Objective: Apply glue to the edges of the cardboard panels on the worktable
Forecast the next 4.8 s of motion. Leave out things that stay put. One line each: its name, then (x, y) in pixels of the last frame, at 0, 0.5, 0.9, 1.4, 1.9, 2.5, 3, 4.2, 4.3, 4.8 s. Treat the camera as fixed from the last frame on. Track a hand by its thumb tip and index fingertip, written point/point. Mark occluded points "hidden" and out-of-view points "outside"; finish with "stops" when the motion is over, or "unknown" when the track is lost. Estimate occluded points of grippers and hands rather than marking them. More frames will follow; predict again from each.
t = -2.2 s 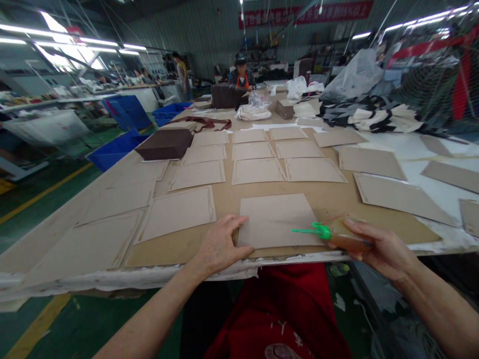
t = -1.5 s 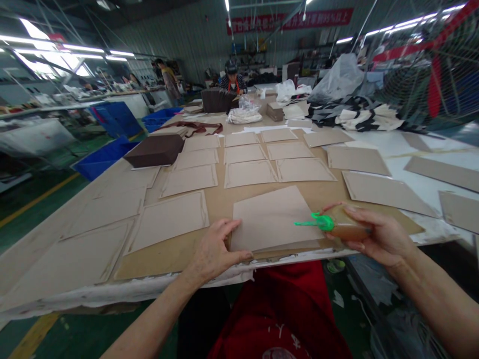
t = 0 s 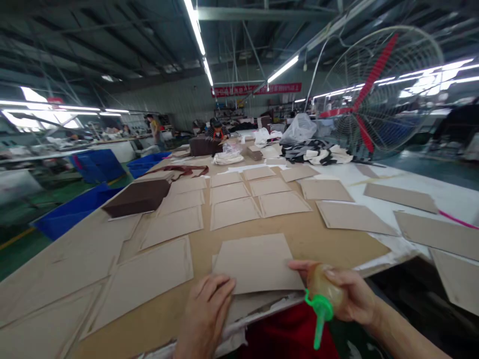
glue bottle with green nozzle: (323, 294) (335, 313) (343, 284) (255, 258) (244, 256) (235, 259) (238, 236) (285, 219) (290, 218) (266, 222)
beige cardboard panel: (256, 262) (251, 277) (256, 276) (242, 267) (249, 269) (251, 266) stops
right hand: (325, 276)/(297, 266) (337, 295)/(300, 279) (334, 261)/(319, 261) (250, 255)/(254, 242) (238, 263)/(240, 246) (231, 268)/(230, 253) (231, 241)/(234, 231) (279, 224)/(282, 215) (283, 223)/(287, 214) (260, 227)/(262, 218)

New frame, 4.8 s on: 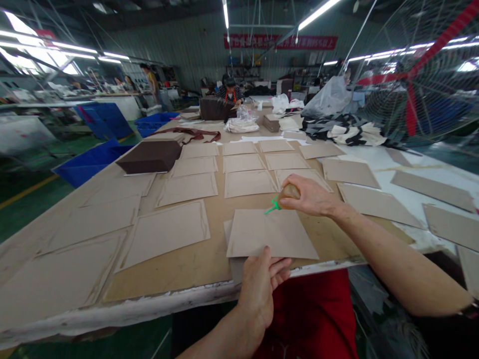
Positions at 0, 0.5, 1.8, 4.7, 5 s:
glue bottle with green nozzle: (288, 195) (300, 195) (361, 235) hidden (392, 282)
beige cardboard panel: (237, 262) (237, 262) (237, 262) (267, 242) (266, 243)
left hand: (269, 248)/(269, 253) (268, 249)/(268, 254) (271, 248)/(272, 251) (257, 286)/(258, 266) (236, 280)/(247, 270)
right hand: (281, 200)/(283, 191) (293, 199)/(294, 191) (355, 244)/(352, 227) unknown

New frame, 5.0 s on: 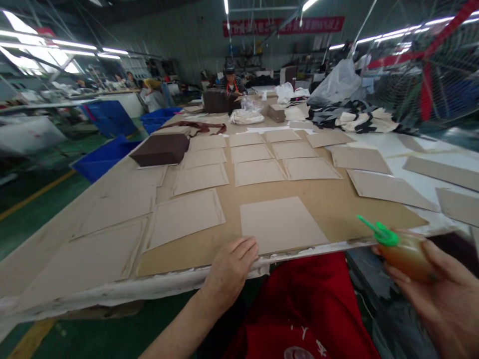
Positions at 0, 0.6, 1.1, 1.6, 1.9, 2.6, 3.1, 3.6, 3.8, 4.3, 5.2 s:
glue bottle with green nozzle: (406, 254) (321, 229) (298, 227) (302, 233) (281, 237) (271, 237) (263, 200) (272, 224) (266, 203) (265, 197) (288, 194)
beige cardboard panel: (280, 223) (270, 228) (271, 230) (272, 240) (274, 238) stops
left hand: (254, 257)/(263, 248) (245, 274)/(246, 281) (267, 267)/(275, 269) (268, 255)/(283, 272) (275, 254)/(291, 271) stops
right hand: (407, 239)/(386, 232) (323, 217)/(319, 212) (297, 224)/(296, 215) (299, 226)/(295, 217) (275, 239)/(274, 225) (264, 240)/(261, 228) (257, 203)/(260, 195) (265, 226)/(265, 217) (259, 206)/(261, 198) (259, 201)/(261, 193) (280, 198)/(282, 190)

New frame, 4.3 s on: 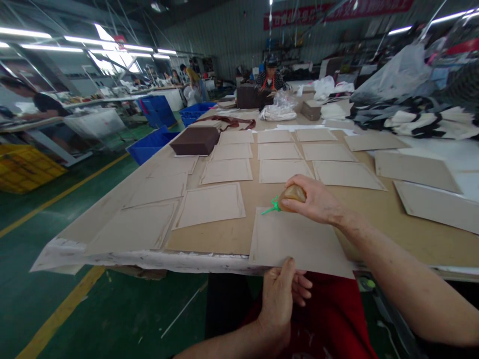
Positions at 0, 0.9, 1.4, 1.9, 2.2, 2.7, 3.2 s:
glue bottle with green nozzle: (290, 197) (316, 198) (320, 197) (290, 195) (339, 198) (383, 217) (414, 255)
right hand: (283, 201)/(286, 193) (306, 201)/(309, 193) (311, 199)/(314, 192) (286, 200)/(287, 189) (330, 200)/(332, 192) (369, 219)/(369, 209) (396, 254)/(391, 236)

